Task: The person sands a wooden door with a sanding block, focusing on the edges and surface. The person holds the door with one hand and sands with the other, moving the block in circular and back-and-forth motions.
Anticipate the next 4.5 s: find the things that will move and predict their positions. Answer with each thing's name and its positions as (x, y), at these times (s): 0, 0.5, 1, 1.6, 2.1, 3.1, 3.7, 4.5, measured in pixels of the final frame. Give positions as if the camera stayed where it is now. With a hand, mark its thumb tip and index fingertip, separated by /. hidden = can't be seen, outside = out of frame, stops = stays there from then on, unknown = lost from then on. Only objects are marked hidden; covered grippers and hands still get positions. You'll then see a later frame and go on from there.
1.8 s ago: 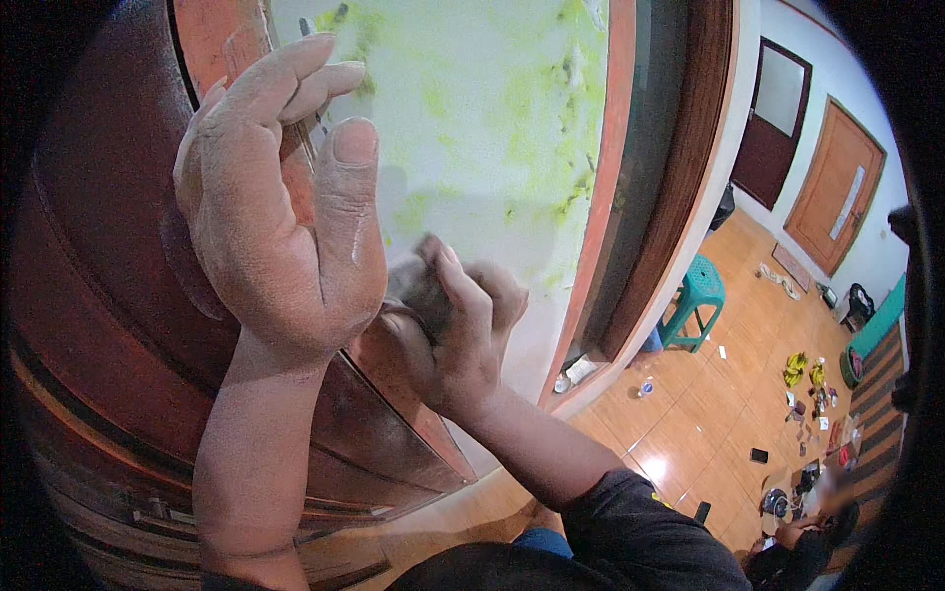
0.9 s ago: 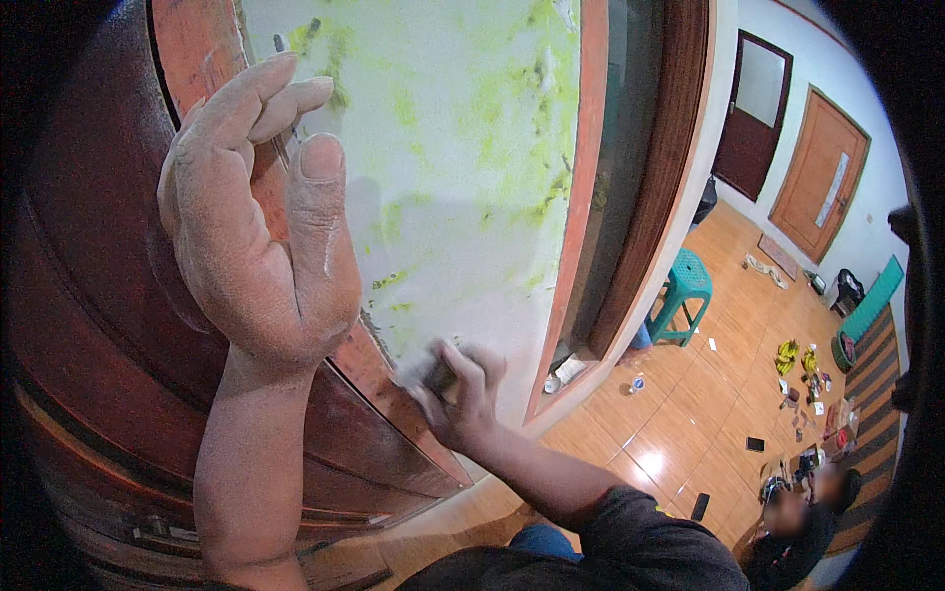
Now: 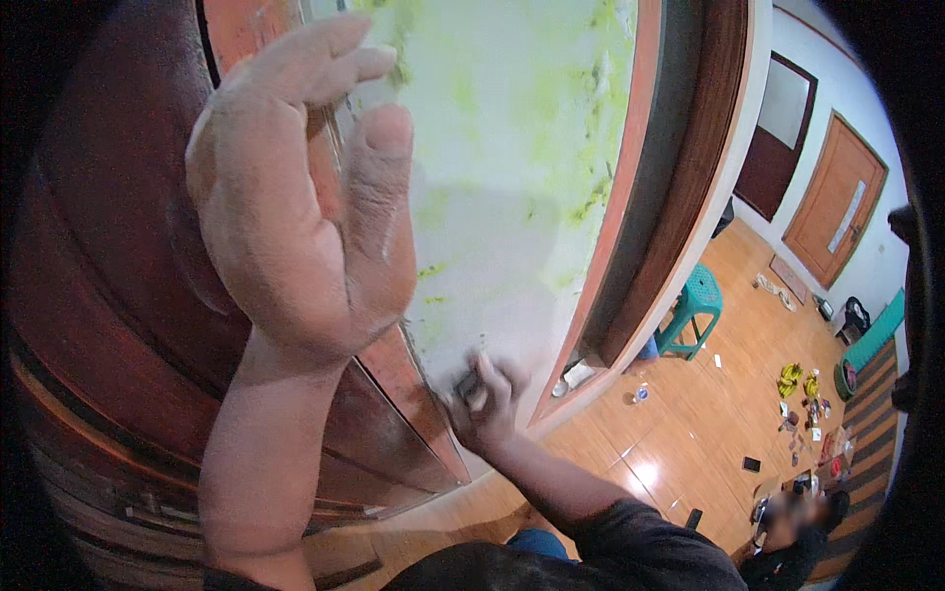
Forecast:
folded brown-gray sandpaper: (464, 386) (454, 337) (439, 252) (468, 252) (451, 254) (424, 300) (408, 291) (430, 335)
left hand: (377, 120)/(342, 33) (359, 118)/(326, 28) (364, 137)/(319, 46) (347, 143)/(315, 46) (371, 139)/(320, 45) (372, 149)/(326, 51) (361, 141)/(324, 51) (329, 123)/(303, 30)
right hand: (436, 386)/(473, 350) (428, 359)/(472, 313) (419, 305)/(474, 239) (443, 299)/(496, 239) (437, 302)/(488, 240) (394, 334)/(444, 281) (384, 337)/(430, 278) (410, 355)/(464, 302)

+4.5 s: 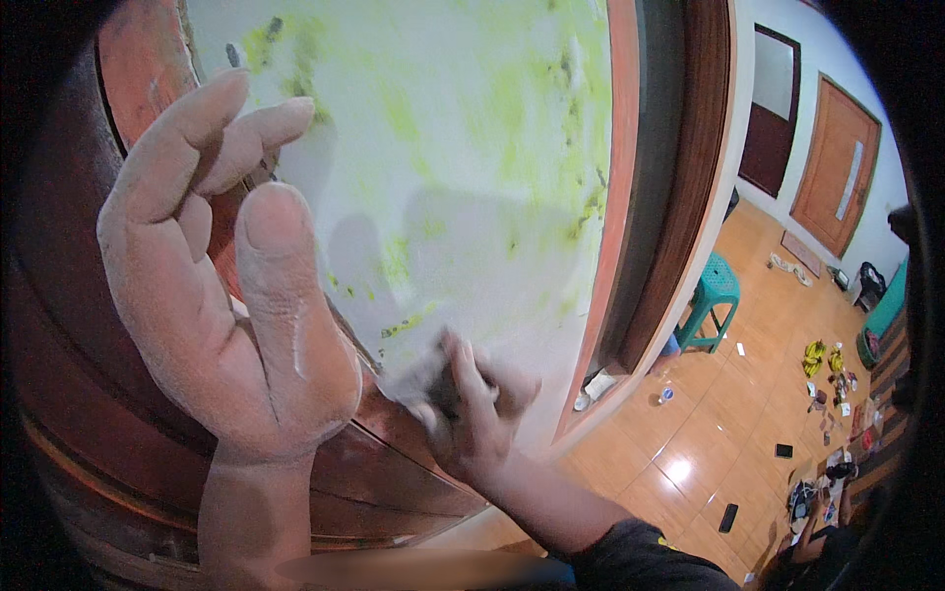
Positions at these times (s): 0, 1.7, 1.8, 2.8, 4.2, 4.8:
folded brown-gray sandpaper: (430, 378) (387, 284) (389, 297) (401, 354) (417, 315) (461, 407)
left hand: (241, 203)/(205, 97) (258, 198)/(220, 85) (255, 197)/(217, 84) (277, 203)/(235, 104) (300, 209)/(259, 123) (274, 215)/(237, 119)
right hand: (413, 399)/(460, 343) (402, 350)/(446, 273) (407, 361)/(451, 287) (386, 391)/(433, 329) (406, 352)/(462, 274) (433, 417)/(473, 366)

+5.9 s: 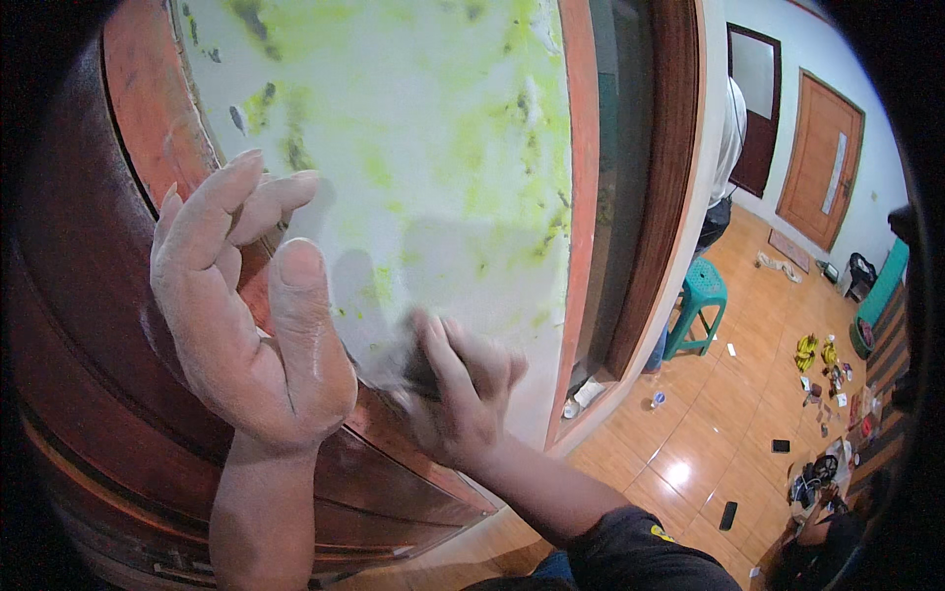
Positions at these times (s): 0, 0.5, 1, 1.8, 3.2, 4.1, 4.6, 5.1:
folded brown-gray sandpaper: (402, 362) (378, 317) (373, 288) (446, 388) (468, 404) (409, 348) (372, 279) (397, 322)
left hand: (280, 246)/(236, 155) (296, 254)/(248, 169) (308, 255)/(257, 177) (287, 250)/(235, 171) (270, 251)/(229, 175) (265, 269)/(225, 189) (271, 269)/(223, 190) (276, 261)/(238, 187)
right hand: (400, 390)/(427, 326) (388, 368)/(422, 295) (396, 353)/(424, 277) (428, 400)/(468, 347) (443, 415)/(482, 368) (411, 384)/(440, 328) (393, 350)/(425, 279) (406, 368)/(434, 305)

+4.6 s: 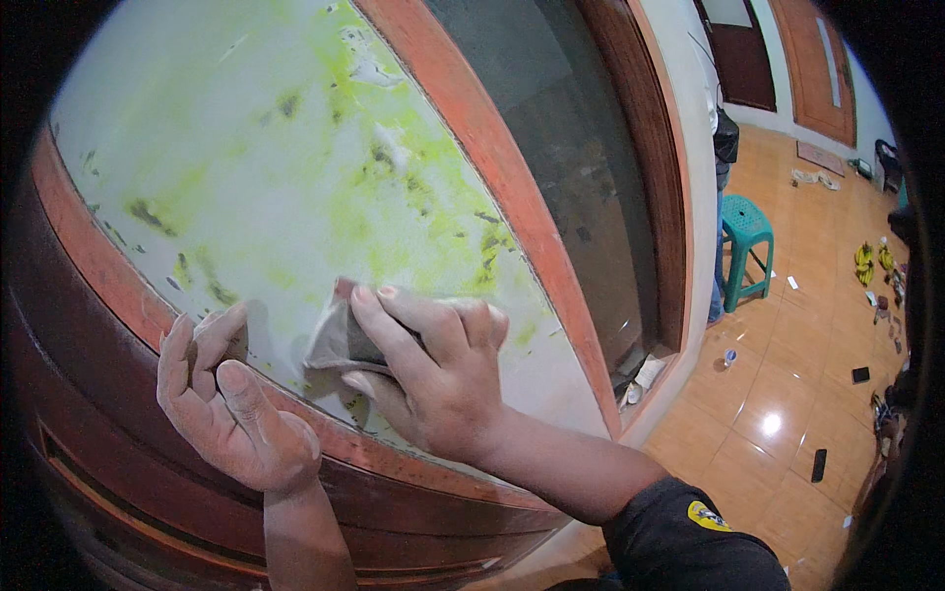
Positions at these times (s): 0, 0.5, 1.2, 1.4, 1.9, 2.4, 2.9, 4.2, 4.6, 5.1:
folded brown-gray sandpaper: (345, 335) (383, 367) (354, 322) (485, 414) (429, 344) (388, 282) (478, 335) (501, 251) (581, 382) (602, 406)
left hand: (217, 368)/(176, 315) (222, 360)/(185, 309) (233, 364)/(189, 314) (229, 364)/(187, 315) (229, 362)/(188, 313) (232, 360)/(188, 310) (241, 353)/(188, 306) (264, 340)/(229, 304) (279, 326)/(239, 294) (410, 354)/(378, 287)
right hand: (388, 393)/(390, 323) (408, 406)/(409, 344) (395, 380)/(395, 310) (473, 428)/(488, 384) (438, 383)/(451, 318) (422, 345)/(425, 266) (479, 366)/(491, 302) (503, 298)/(517, 228) (573, 396)/(591, 354) (629, 374)/(578, 392)

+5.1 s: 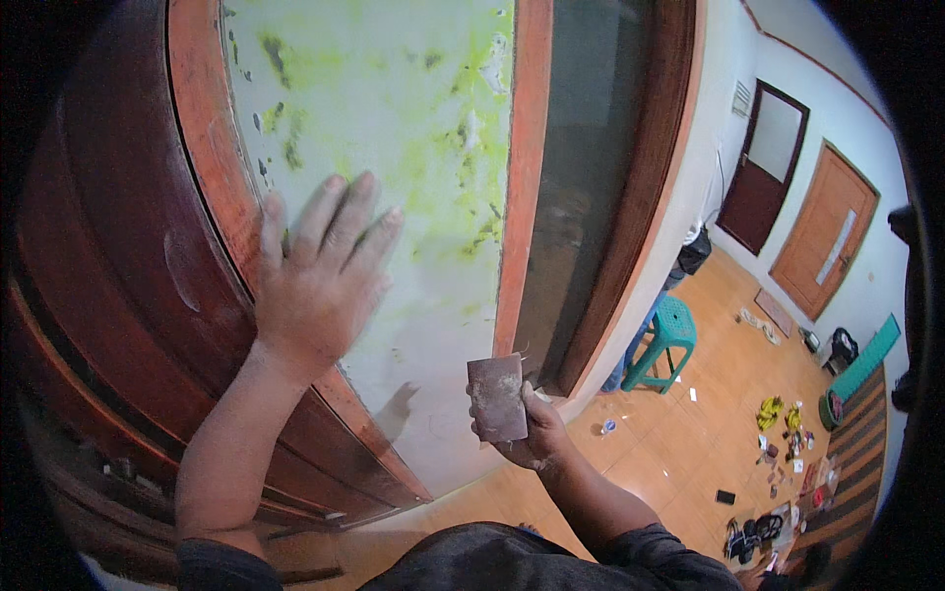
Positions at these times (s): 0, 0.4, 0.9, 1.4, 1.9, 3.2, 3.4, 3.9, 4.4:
folded brown-gray sandpaper: (498, 397) (498, 375) (473, 391) (460, 415) (459, 430) (487, 400) (485, 362) (481, 334) (472, 378)
left hand: (378, 280)/(388, 215) (410, 363)/(403, 316) (468, 421)/(462, 406) (456, 435)/(453, 433) (455, 451)/(450, 449) (450, 434)/(448, 414) (407, 359)/(405, 310) (412, 316)/(413, 241) (409, 336)/(444, 279)
right hand: (531, 380)/(482, 379) (532, 351)/(472, 359) (497, 375)/(463, 374) (485, 414)/(484, 394) (486, 451)/(499, 400) (478, 416)/(491, 370) (475, 389)/(498, 336) (463, 364)/(499, 311) (455, 404)/(486, 358)

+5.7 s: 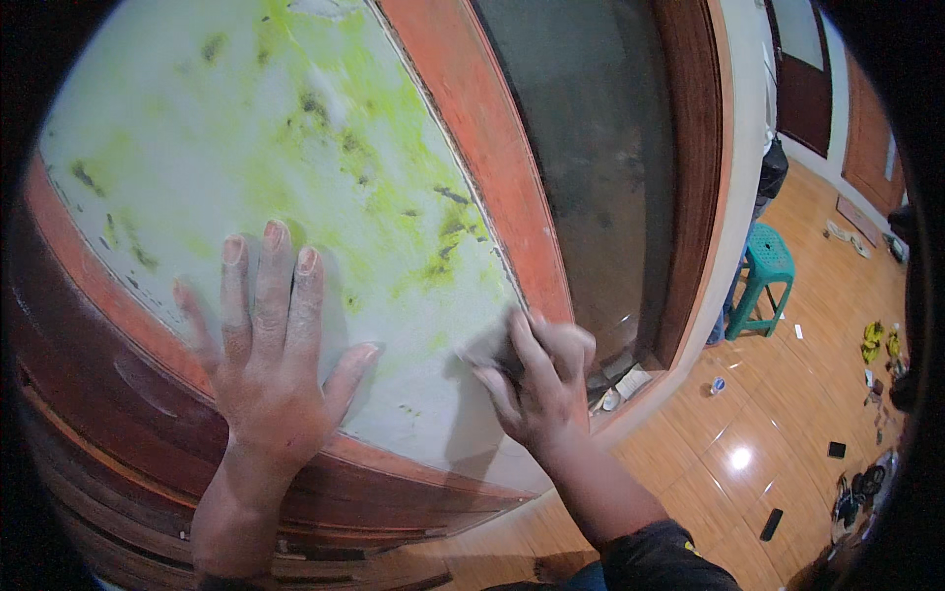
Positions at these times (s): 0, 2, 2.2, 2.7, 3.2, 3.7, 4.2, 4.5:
folded brown-gray sandpaper: (499, 346) (489, 330) (523, 363) (510, 342) (498, 312) (487, 312) (486, 281) (544, 398)
left hand: (351, 348)/(296, 250) (349, 344)/(322, 269) (345, 339)/(320, 266) (346, 339)/(326, 268) (346, 341)/(328, 272) stops
right hand: (479, 369)/(511, 321) (485, 365)/(513, 314) (500, 377)/(531, 335) (495, 368)/(528, 323) (490, 347)/(516, 297) (485, 352)/(512, 304) (489, 335)/(514, 276) (521, 398)/(553, 363)

